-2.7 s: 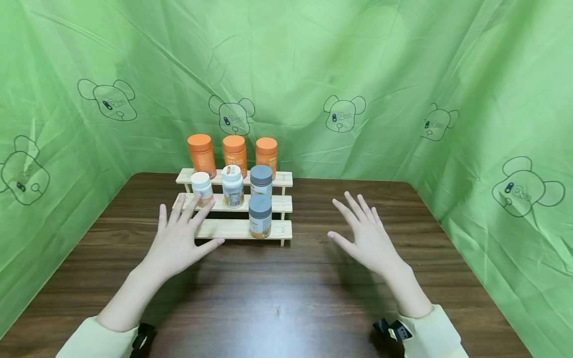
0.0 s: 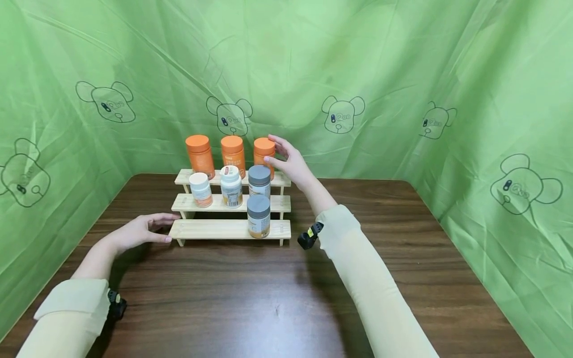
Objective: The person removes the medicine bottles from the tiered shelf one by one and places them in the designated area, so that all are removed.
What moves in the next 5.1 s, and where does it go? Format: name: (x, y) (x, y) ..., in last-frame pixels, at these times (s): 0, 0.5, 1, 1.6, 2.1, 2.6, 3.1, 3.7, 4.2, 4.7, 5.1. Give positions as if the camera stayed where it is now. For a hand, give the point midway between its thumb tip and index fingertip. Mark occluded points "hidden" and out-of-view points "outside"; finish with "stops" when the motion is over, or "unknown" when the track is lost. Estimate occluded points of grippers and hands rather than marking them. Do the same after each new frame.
small orange medicine bottle: (264, 156) (264, 156) (276, 158) (297, 158) (310, 167) (317, 174) (316, 181) stops
right hand: (265, 146) (263, 144) (275, 142) (297, 143) (311, 153) (320, 163) (319, 170) (320, 174) (322, 170) (325, 159) (317, 143)

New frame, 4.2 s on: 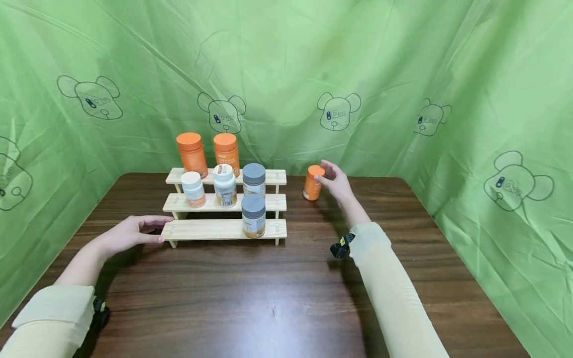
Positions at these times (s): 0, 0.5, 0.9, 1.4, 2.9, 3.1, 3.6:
right hand: (318, 168) (321, 157) (313, 141) (295, 125) (225, 138) stops

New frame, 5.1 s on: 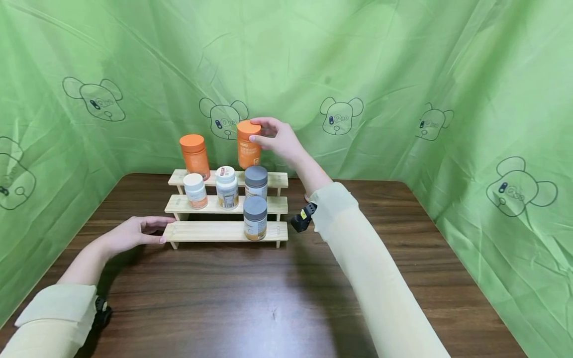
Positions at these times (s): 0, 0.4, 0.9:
medium orange medicine bottle: (249, 144) (258, 136) (273, 132)
right hand: (247, 128) (258, 118) (274, 114)

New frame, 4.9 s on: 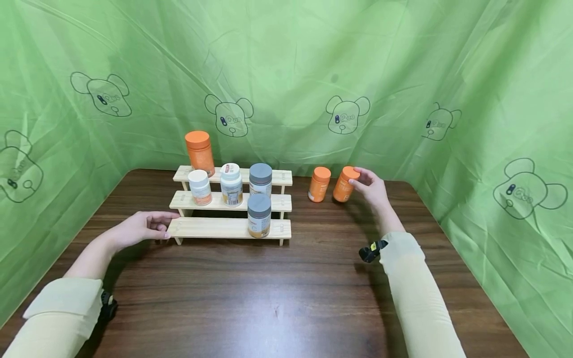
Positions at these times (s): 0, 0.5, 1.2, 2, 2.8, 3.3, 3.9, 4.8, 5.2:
right hand: (352, 174) (347, 177) (348, 177) (345, 168) (329, 154) (311, 146) (275, 141) (221, 136) (212, 137)

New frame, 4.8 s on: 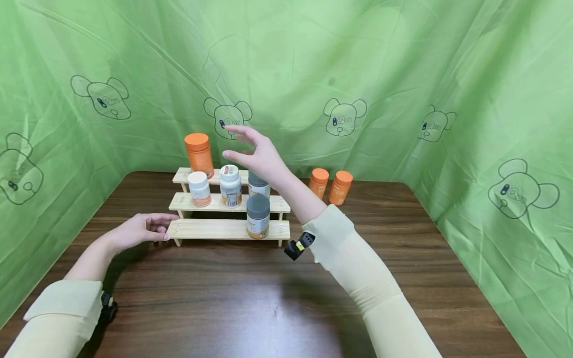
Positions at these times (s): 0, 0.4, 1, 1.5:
right hand: (220, 138) (212, 138) (208, 139) (202, 136)

